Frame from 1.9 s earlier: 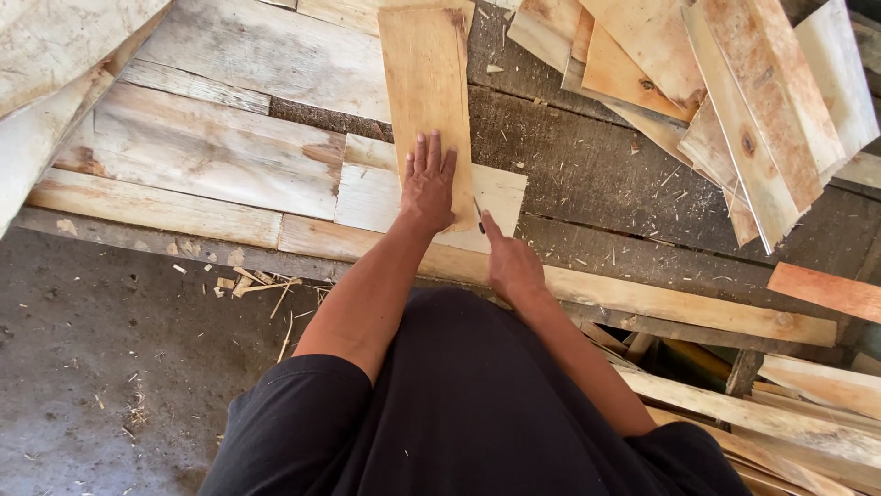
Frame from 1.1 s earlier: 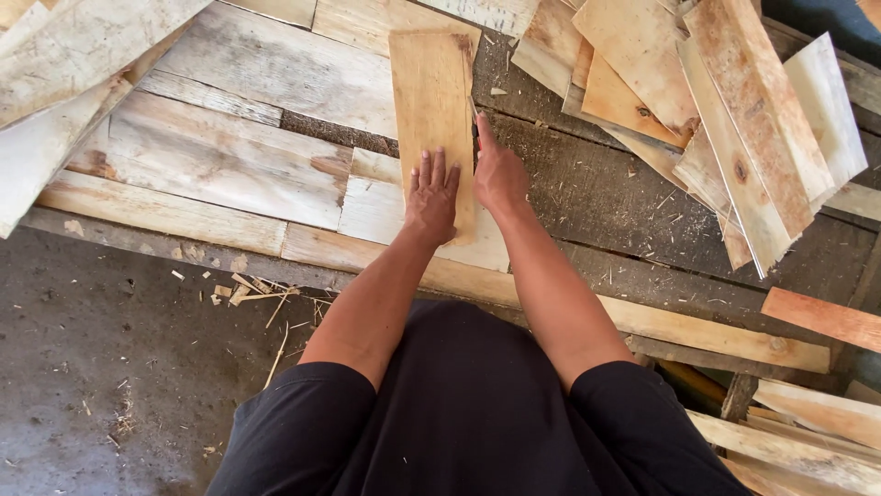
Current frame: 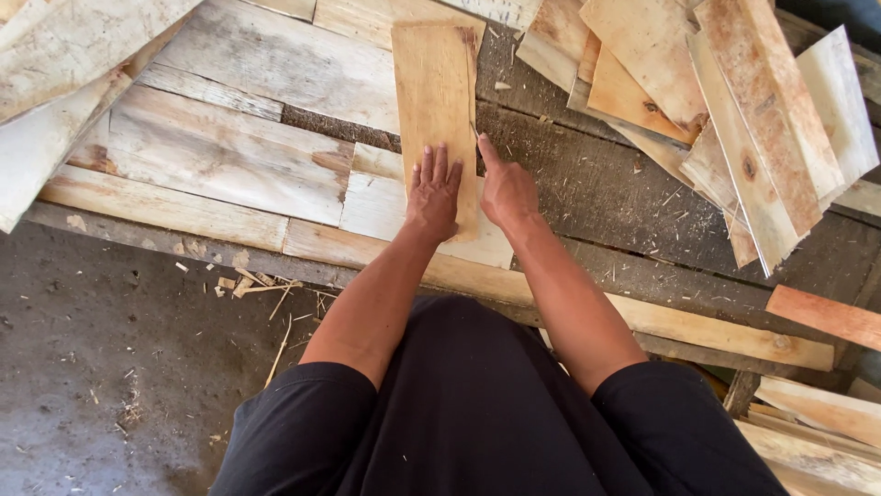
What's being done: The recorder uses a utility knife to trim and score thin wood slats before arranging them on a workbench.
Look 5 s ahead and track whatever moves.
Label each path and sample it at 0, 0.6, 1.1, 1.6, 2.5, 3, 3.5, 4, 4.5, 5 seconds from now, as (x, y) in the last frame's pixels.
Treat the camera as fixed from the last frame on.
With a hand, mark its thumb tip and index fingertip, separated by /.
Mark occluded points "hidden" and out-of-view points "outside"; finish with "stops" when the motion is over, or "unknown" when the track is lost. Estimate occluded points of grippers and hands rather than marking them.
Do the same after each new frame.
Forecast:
thin rectangular wood slat, tan and cream: (438, 130) (438, 130) (438, 130) (442, 132) (434, 134) (424, 149) (406, 158) (464, 165) (467, 162) (471, 160)
red utility knife: (480, 146) (480, 193) (488, 237) (557, 242) (584, 267) (584, 267) (584, 267) (584, 267) (590, 239) (577, 185)
left hand: (454, 229)/(456, 160) (455, 231)/(456, 159) (458, 230)/(458, 159) (459, 233)/(459, 161) (389, 214)/(394, 188) (371, 178)/(371, 163) (379, 130)/(367, 125) (443, 201)/(428, 154) (475, 238)/(486, 182) (471, 241)/(489, 183)
right hand: (489, 177)/(486, 134) (487, 213)/(486, 176) (498, 263)/(492, 218) (548, 259)/(550, 254) (479, 198)/(487, 169) (504, 194)/(491, 168) (462, 215)/(462, 210) (494, 222)/(494, 218) (575, 241)/(601, 222) (549, 196)/(559, 188)

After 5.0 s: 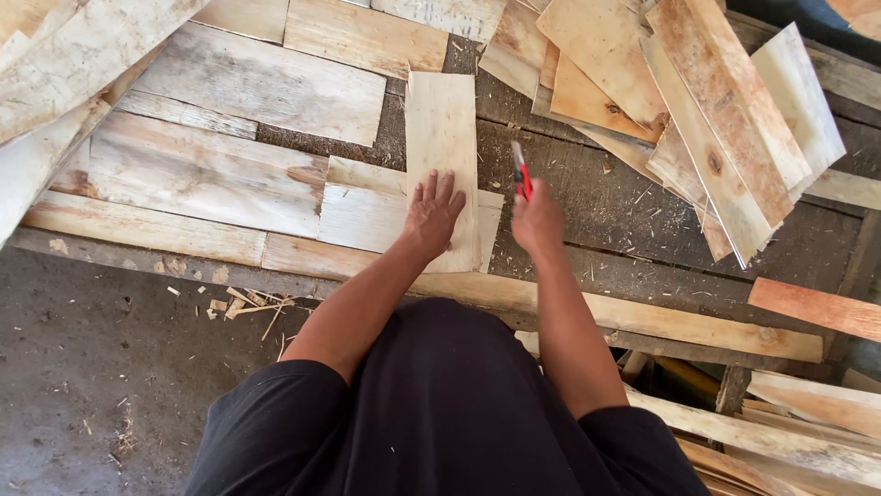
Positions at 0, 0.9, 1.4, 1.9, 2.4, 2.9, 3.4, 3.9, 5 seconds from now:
red utility knife: (523, 178) (465, 146) (467, 179) (466, 209) (465, 211) (470, 235) (470, 247) (546, 242) (474, 230)
left hand: (448, 245)/(461, 189) (444, 225)/(460, 186) (445, 227)/(461, 187) (444, 228)/(461, 186) (443, 231)/(461, 186) (446, 232)/(462, 189) (444, 229)/(475, 191) (448, 231)/(477, 194) (446, 239)/(471, 181)
right hand: (519, 197)/(529, 189) (474, 178)/(485, 139) (482, 207)/(486, 169) (477, 233)/(484, 197) (479, 245)/(484, 206) (486, 264)/(487, 224) (488, 282)/(491, 239) (540, 264)/(553, 249) (476, 252)/(491, 214)

